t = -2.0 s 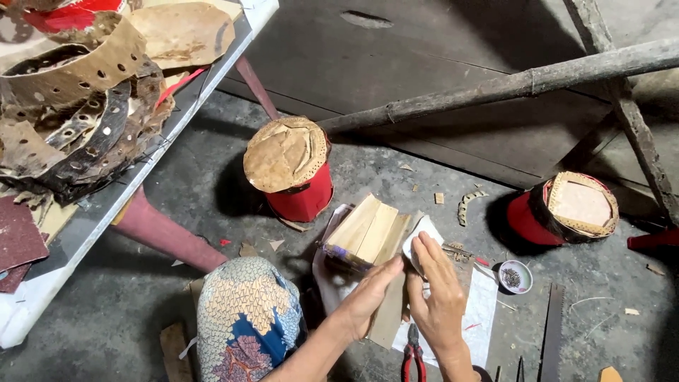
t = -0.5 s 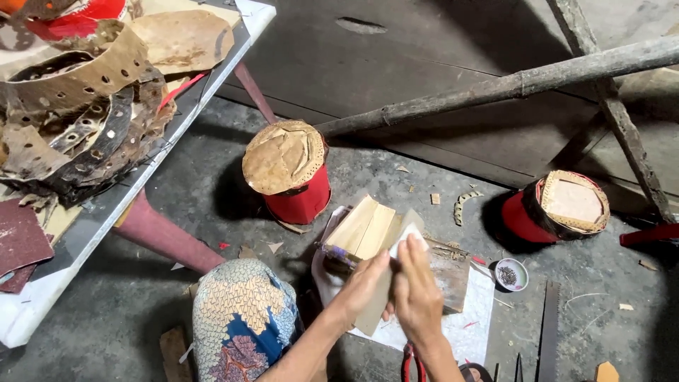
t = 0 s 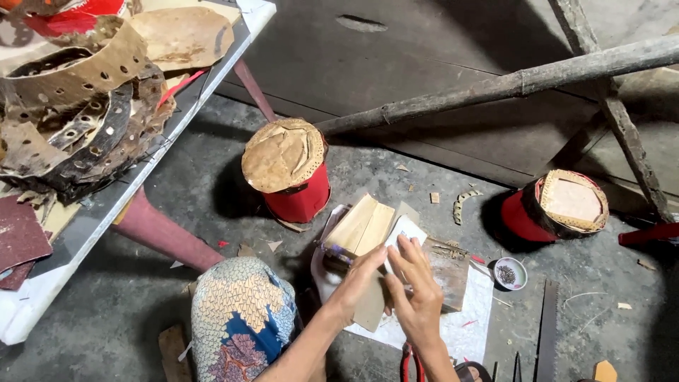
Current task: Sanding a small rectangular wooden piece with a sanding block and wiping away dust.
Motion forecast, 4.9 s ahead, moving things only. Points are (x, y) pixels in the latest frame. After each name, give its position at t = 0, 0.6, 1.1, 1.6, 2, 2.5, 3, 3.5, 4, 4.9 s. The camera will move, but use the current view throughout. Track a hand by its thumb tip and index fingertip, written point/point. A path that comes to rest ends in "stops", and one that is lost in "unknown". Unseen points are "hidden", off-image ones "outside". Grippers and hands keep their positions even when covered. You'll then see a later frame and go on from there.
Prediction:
gray-brown wooden slat: (381, 273) (402, 290) (416, 295) (423, 298) (416, 299) (413, 285) (411, 299) (420, 302) (406, 300) (410, 299)
white-backed maroon sandpaper: (406, 240) (427, 267) (449, 263) (458, 263) (440, 256) (458, 257) (430, 263) (445, 255) (420, 260) (425, 260)
left hand: (387, 246)/(407, 254) (405, 265)/(403, 254) (417, 275)/(423, 306) (421, 279)/(437, 291) (419, 278)/(420, 310) (408, 266)/(416, 254) (417, 273)/(432, 262) (419, 278)/(423, 326) (416, 263)/(442, 274) (408, 269)/(420, 318)
right hand: (386, 274)/(392, 248) (428, 254)/(440, 268) (462, 244)/(466, 262) (476, 243)/(477, 263) (455, 252)/(456, 255) (488, 249)/(492, 256) (445, 247)/(445, 262) (466, 236)/(466, 252) (432, 241)/(431, 263) (446, 241)/(448, 260)

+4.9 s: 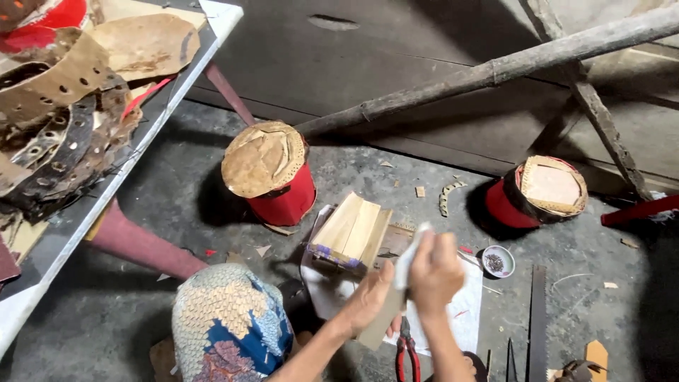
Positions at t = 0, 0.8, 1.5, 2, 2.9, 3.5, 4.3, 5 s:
gray-brown wooden slat: (395, 294) (399, 294) (378, 243) (379, 274) (384, 285) (389, 287) (370, 252) (377, 255)
white-backed maroon sandpaper: (411, 255) (419, 257) (368, 289) (385, 271) (393, 265) (435, 251) (397, 282) (423, 256)
left hand: (391, 264)/(406, 312) (395, 267)/(419, 290) (361, 236)/(383, 252) (375, 249)/(386, 246) (379, 257)/(385, 281) (378, 266)/(372, 291) (393, 272)/(380, 250) (369, 240)/(390, 248)
right hand: (430, 234)/(433, 253) (442, 235)/(444, 255) (382, 259)/(387, 279) (397, 243)/(405, 265) (405, 240)/(413, 260) (456, 233)/(458, 248) (391, 255)/(397, 267) (426, 246)/(429, 254)

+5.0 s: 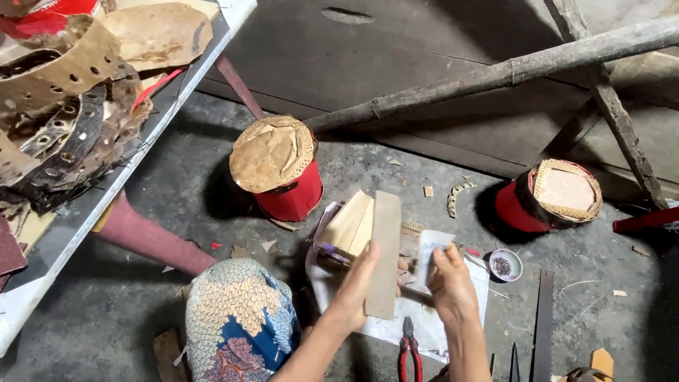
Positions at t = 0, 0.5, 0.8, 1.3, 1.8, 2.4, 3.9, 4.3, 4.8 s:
gray-brown wooden slat: (384, 256) (406, 287) (402, 282) (406, 282) (406, 299) (410, 304) (419, 312) (423, 335) (234, 254)
white-backed maroon sandpaper: (431, 258) (418, 272) (408, 276) (425, 273) (419, 274) (430, 269) (495, 263) (483, 259) (509, 275)
left hand: (377, 240)/(398, 249) (401, 267)/(415, 292) (397, 266)/(417, 279) (398, 263)/(416, 291) (403, 277)/(412, 313) (404, 284)/(414, 319) (411, 293)/(430, 314) (414, 314)/(432, 338) (233, 290)/(261, 275)
right hand: (434, 248)/(436, 256) (441, 251)/(439, 260) (429, 253)/(426, 267) (448, 252)/(446, 264) (442, 246)/(442, 260) (455, 241)/(459, 253) (520, 249)/(519, 263) (516, 243)/(517, 259) (526, 245)/(526, 258)

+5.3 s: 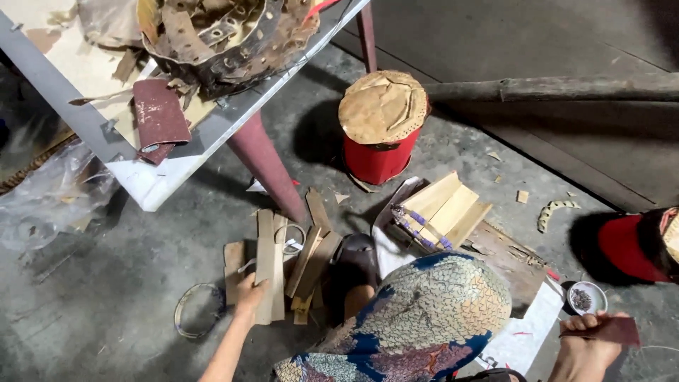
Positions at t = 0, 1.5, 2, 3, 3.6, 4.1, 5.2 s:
white-backed maroon sandpaper: (607, 331) (588, 305) (607, 309) hidden (482, 282) (512, 283) (579, 284)
pale yellow wooden slat: hidden (334, 171) (504, 271) (505, 249) (504, 255) (512, 289) (556, 310)
left hand: (267, 281)/(267, 275) (329, 179)/(337, 172) (500, 260)/(509, 282) (490, 234)/(510, 278) (487, 253)/(491, 281) (501, 284)/(499, 310) (526, 333)/(541, 308)
right hand: (616, 310)/(603, 317) (596, 297)/(582, 295) (632, 280)/(630, 287) (556, 267)/(559, 285) (504, 263)/(495, 285) (552, 271)/(534, 284) (611, 281)/(583, 299)

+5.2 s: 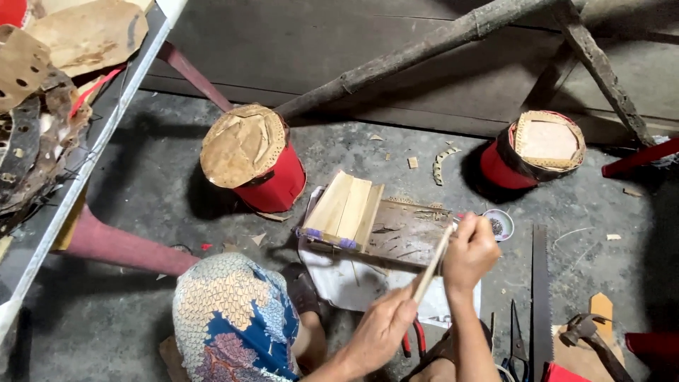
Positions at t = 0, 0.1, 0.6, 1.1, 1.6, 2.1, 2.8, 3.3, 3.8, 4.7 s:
white-backed maroon sandpaper: (454, 228) (450, 230) (404, 267) (418, 257) (429, 197) (424, 220) (410, 250) (429, 223) (428, 200) (424, 202)
pale yellow wooden slat: (432, 266) (429, 266) (408, 251) (410, 274) (425, 231) (420, 242) (410, 237) (424, 255) stops
left hand: (413, 301)/(425, 268) (411, 299)/(425, 269) (391, 264)/(414, 260) (398, 274)/(406, 304) (412, 216)/(437, 243) (409, 232)/(427, 261) (387, 231)/(419, 255) (399, 245)/(434, 285) (395, 241)/(441, 266) (395, 242)/(437, 276)
right hand: (473, 214)/(462, 239) (470, 213)/(461, 240) (429, 233)/(418, 251) (448, 225)/(435, 235) (436, 186)/(452, 190) (482, 263)/(419, 219) (430, 254)/(402, 237) (455, 226)/(434, 205) (438, 202)/(425, 183) (454, 205)/(423, 187)

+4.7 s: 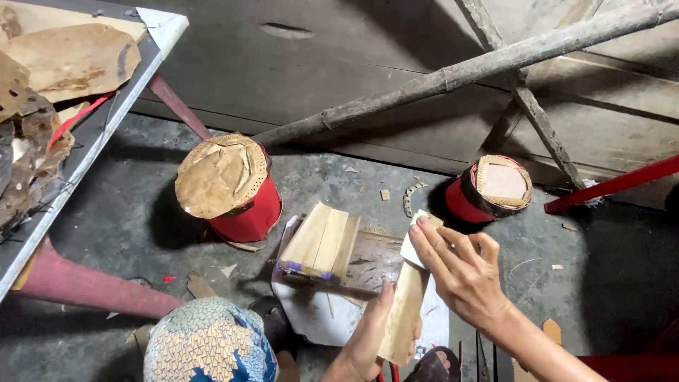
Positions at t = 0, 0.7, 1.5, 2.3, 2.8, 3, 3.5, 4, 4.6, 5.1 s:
white-backed maroon sandpaper: (416, 242) (419, 250) (416, 274) (355, 311) (359, 303) (371, 275) (376, 267) (371, 268) (386, 274) (391, 264)
pale yellow wooden slat: (410, 289) (412, 290) (396, 287) (371, 270) (375, 270) (381, 275) (386, 278) (383, 277) (373, 271) (380, 272)
left hand: (386, 278)/(424, 311) (382, 284)/(424, 308) (391, 285)/(411, 297) (357, 273)/(388, 260) (358, 268)/(384, 257) (363, 275)/(387, 269) (370, 281)/(386, 286) (370, 284)/(374, 300) (353, 267)/(375, 263) (359, 270)/(389, 257)
right hand: (443, 245)/(415, 228) (416, 266)/(415, 247) (453, 286)/(405, 264) (385, 342)/(359, 311) (396, 324)/(364, 300) (421, 306)/(374, 273) (414, 288)/(376, 263) (405, 281)/(374, 265) (416, 290)/(386, 270) (432, 275)/(395, 258)

